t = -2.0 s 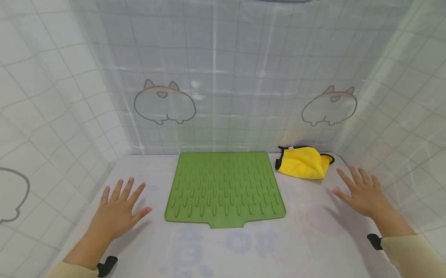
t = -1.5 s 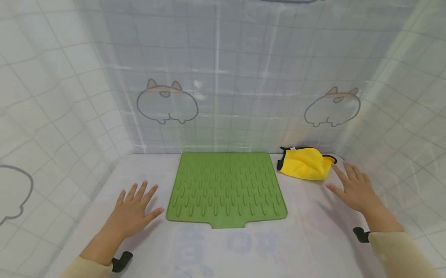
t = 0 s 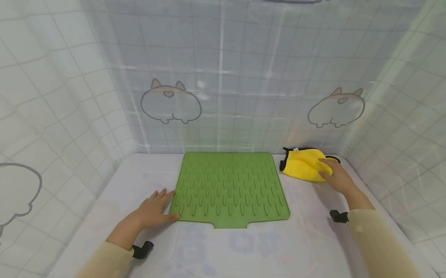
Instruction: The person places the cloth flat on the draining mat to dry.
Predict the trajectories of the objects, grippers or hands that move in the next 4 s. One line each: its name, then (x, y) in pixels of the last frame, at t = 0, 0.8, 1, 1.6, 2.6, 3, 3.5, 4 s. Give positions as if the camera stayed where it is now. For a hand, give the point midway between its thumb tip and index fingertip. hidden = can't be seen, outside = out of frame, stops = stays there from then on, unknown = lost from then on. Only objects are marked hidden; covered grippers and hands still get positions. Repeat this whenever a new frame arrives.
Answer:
yellow cloth with black trim: (307, 164) (308, 165) (307, 165) (306, 167) (308, 168) (304, 164) (300, 161) (283, 163)
right hand: (315, 166) (315, 169) (315, 168) (313, 166) (308, 154) (303, 149) (301, 140) (291, 133)

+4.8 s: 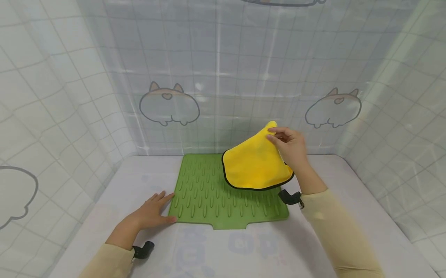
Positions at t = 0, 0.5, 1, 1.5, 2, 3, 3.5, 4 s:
yellow cloth with black trim: (256, 163) (242, 165) (230, 177) (229, 182) stops
right hand: (263, 133) (246, 136) (232, 148) (223, 161) (223, 164) (247, 160) (256, 168) (258, 174)

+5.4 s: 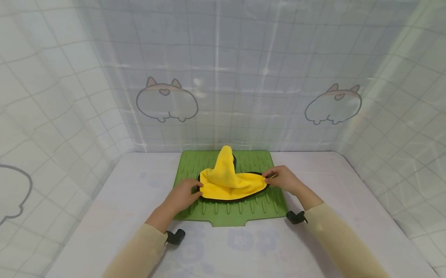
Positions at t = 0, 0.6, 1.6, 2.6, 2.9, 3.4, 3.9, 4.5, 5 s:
left hand: (196, 192) (186, 204) (189, 186) (190, 178) (183, 174) (185, 178) (185, 182) (188, 187) (188, 188)
right hand: (258, 180) (265, 197) (251, 184) (250, 167) (257, 165) (259, 180) (260, 185) stops

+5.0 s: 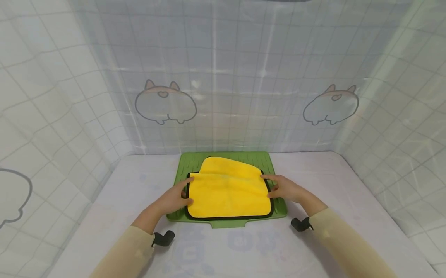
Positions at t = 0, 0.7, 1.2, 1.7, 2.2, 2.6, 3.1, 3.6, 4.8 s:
left hand: (187, 189) (187, 176) (187, 175) (185, 179) (187, 186) (191, 184) (191, 183) (189, 187) (187, 167)
right hand: (258, 187) (253, 171) (253, 173) (260, 176) (262, 183) (258, 173) (257, 174) (258, 179) (254, 162)

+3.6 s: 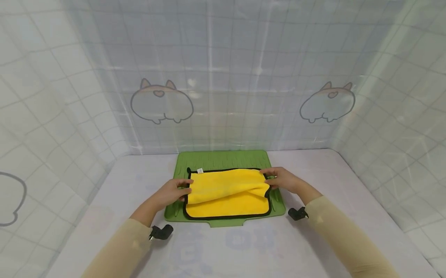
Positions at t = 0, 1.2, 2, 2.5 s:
yellow cloth with black trim: (228, 193) (226, 182) stops
left hand: (186, 187) (185, 167) (186, 166) (188, 172)
right hand: (256, 178) (252, 161) (251, 160) (248, 165)

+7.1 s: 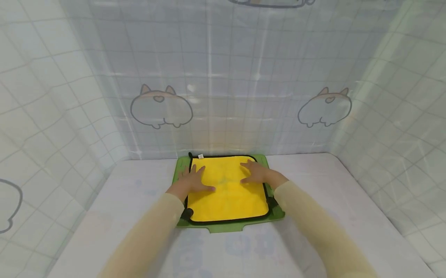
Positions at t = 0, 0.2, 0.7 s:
left hand: (202, 178) (203, 188) (201, 203)
right hand: (234, 173) (231, 185) (238, 201)

